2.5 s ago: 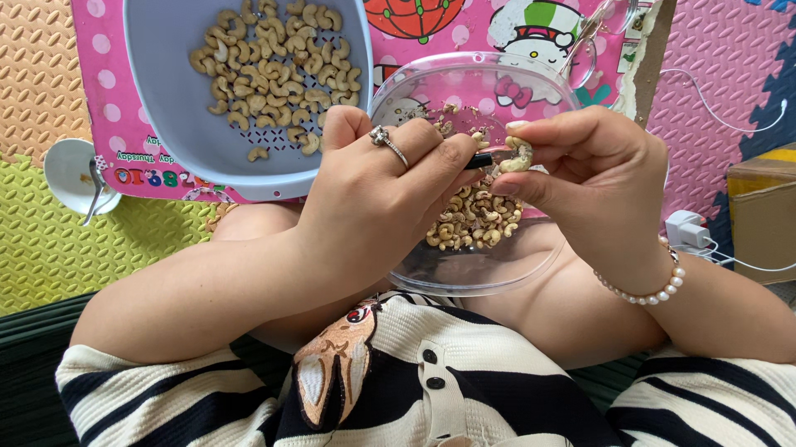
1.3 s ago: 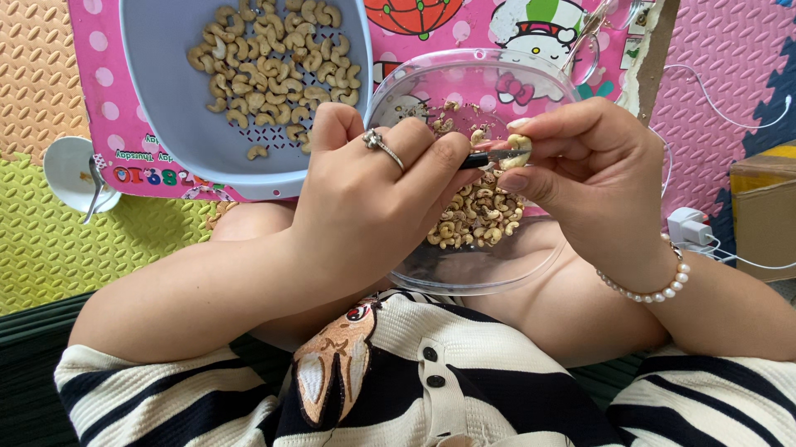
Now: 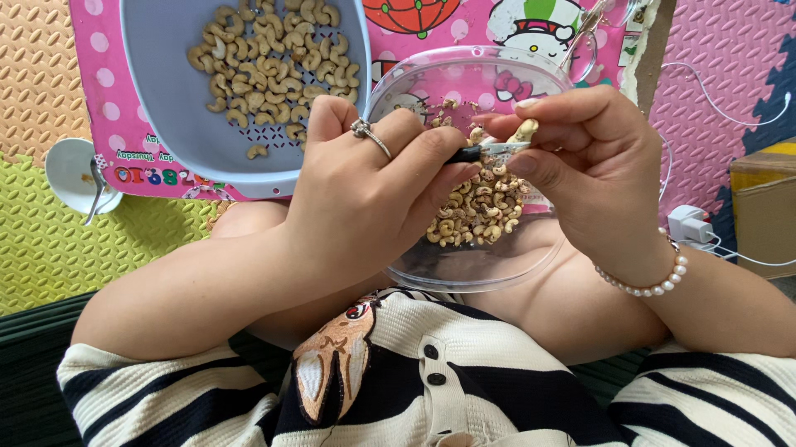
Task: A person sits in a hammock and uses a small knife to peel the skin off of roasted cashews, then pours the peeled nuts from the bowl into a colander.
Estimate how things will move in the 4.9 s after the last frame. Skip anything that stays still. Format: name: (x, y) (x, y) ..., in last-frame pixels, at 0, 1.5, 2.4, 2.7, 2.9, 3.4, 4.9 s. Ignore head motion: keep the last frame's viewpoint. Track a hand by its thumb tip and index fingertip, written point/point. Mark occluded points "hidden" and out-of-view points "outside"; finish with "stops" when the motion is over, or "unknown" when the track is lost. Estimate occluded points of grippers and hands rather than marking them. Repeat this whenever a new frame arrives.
small black-handled knife: (473, 154) (475, 160) (480, 171) (480, 172) (480, 175) (488, 195) (482, 185)
cashew nut: (524, 133) (527, 138) (518, 162) (519, 163) (521, 166) stops
left hand: (470, 166)/(455, 147) (470, 170)/(457, 153) (487, 177)/(460, 158) (483, 177)/(458, 165) (485, 179)/(456, 166) (489, 198)/(470, 178) (487, 195)/(455, 167)
right hand: (513, 168)/(536, 122) (516, 166)/(546, 114) (498, 194)/(577, 183) (501, 193)/(580, 196) (500, 195)/(580, 216) (503, 208)/(574, 223) (500, 199)/(566, 237)

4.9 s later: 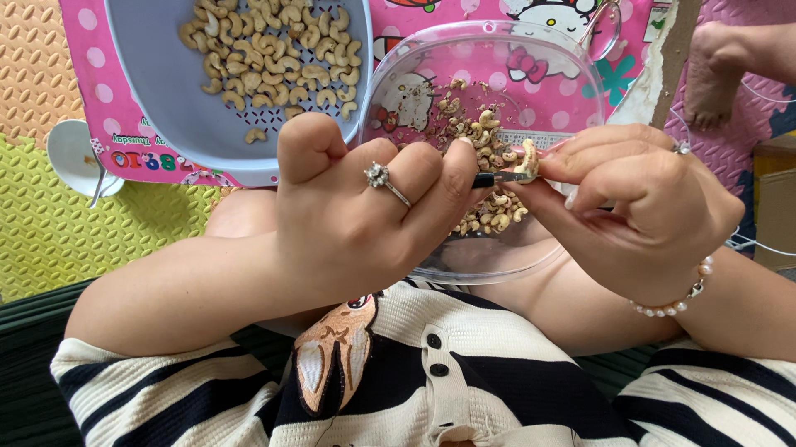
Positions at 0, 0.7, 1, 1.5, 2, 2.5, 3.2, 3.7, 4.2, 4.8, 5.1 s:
small black-handled knife: (486, 180) (487, 182) (485, 182) (484, 191) (494, 195) (490, 197) (488, 186) (481, 185) (478, 201) (485, 199) (484, 197)
cashew nut: (527, 161) (524, 170) (518, 171) (537, 176) (542, 187) (540, 177) (532, 171) (522, 176) (528, 186) (526, 194) (523, 195)
left hand: (492, 192)/(457, 159) (468, 171)/(460, 157) (480, 178)/(459, 158) (488, 209)/(463, 164) (498, 204)/(477, 165) (493, 203)/(466, 169) (477, 168)/(456, 163) (477, 187)/(456, 154) (476, 202)/(457, 168) (488, 195)/(458, 172) (479, 189)/(457, 169)
right hand: (507, 190)/(577, 233) (505, 202)/(574, 226) (499, 203)/(567, 229) (517, 210)/(594, 247) (513, 223)/(602, 239) (523, 199)/(595, 238) (525, 189)/(557, 223) (517, 197)/(546, 221) (516, 201)/(550, 234) (518, 211)/(544, 237) (520, 217)/(549, 240)

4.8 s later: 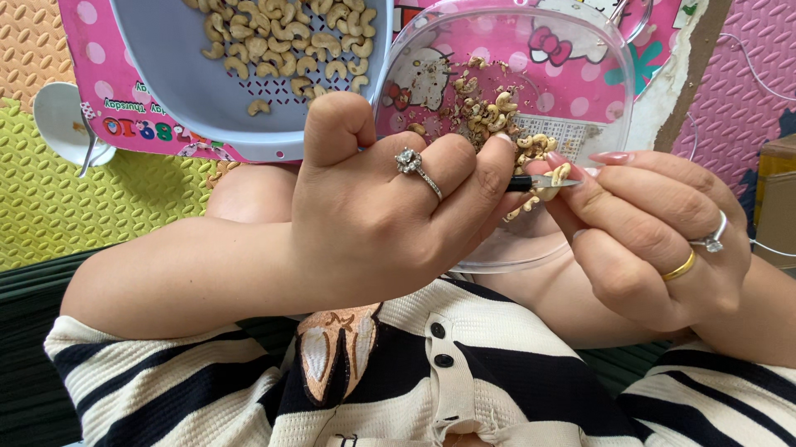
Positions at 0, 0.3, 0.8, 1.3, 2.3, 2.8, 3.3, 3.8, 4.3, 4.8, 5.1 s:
small black-handled knife: (521, 183) (520, 180) (516, 169) (466, 160) (411, 140) (113, 88) (171, 99) (480, 225) (539, 223) (559, 239) (557, 236)
cashew nut: (556, 180) (553, 181) (542, 194) (551, 189) (441, 151) hidden hidden hidden hidden hidden hidden
cashew nut: hidden hidden hidden hidden hidden hidden hidden (563, 216) (597, 211) (619, 217) (622, 219)
left hand: (526, 178)/(490, 152) (518, 172)/(490, 149) (527, 181)/(486, 142) (519, 194)/(496, 149) (444, 166)/(441, 150) (406, 229)/(413, 209) (369, 196)/(383, 202) (476, 238)/(445, 224) (514, 212)/(486, 226) (545, 231)/(498, 240) (525, 219)/(504, 238)
right hand: (546, 198)/(573, 227) (548, 204)/(578, 230) (539, 225)/(568, 232) (557, 214)/(581, 171) (447, 156)/(445, 151) (506, 210)/(484, 176) (467, 182)/(469, 178) (546, 242)/(582, 212) (578, 239)/(631, 212) (580, 268)/(701, 216) (576, 247)/(729, 233)

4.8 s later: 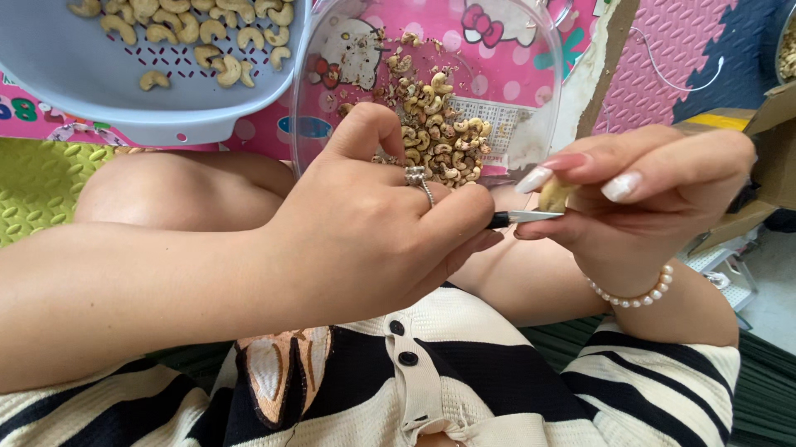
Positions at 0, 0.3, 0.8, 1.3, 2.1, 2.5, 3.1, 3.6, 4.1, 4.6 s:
small black-handled knife: (500, 220) (499, 216) (492, 207) (491, 199) (496, 210) (497, 215) (492, 210) (488, 190) (486, 201) (485, 194)
cashew nut: (555, 195) (558, 197) (553, 196) (549, 185) (545, 202) (545, 208) (541, 204) (534, 190) stops
left hand: (486, 212)/(439, 223) (466, 200)/(445, 221) (445, 190)/(438, 211) (465, 184)/(443, 192) (478, 190)/(438, 204) (467, 190)/(446, 209) (459, 180)/(434, 209) (413, 150)/(433, 181) (444, 161)/(437, 188) (435, 155)/(438, 179)
right hand: (519, 248)/(628, 191) (515, 228)/(654, 206) (512, 220)/(646, 214) (512, 217)/(616, 182) (510, 218)/(573, 192) (511, 233)/(573, 200) (509, 223)/(566, 196) (504, 211)/(562, 173) (498, 206)/(555, 173) (496, 203)/(548, 175)

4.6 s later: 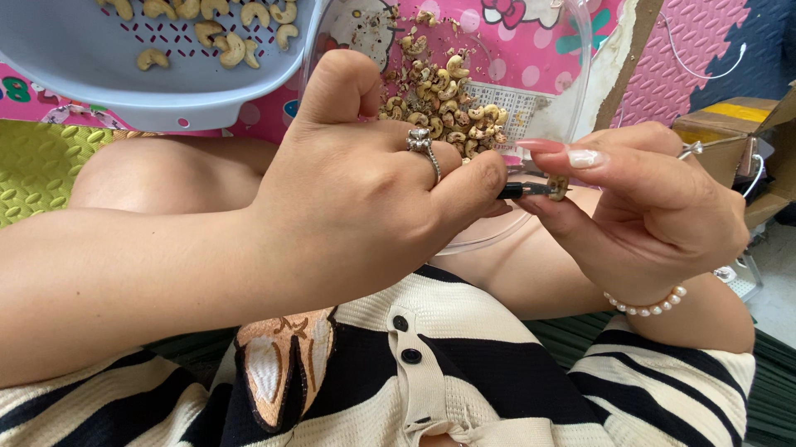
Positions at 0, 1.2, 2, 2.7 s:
left hand: (458, 146)/(460, 172) (475, 160)/(464, 168) (482, 164)/(464, 173) (451, 139)/(472, 142)
right hand: (517, 197)/(578, 169) (520, 208)/(581, 168) (513, 211)/(591, 162) (524, 226)/(606, 148)

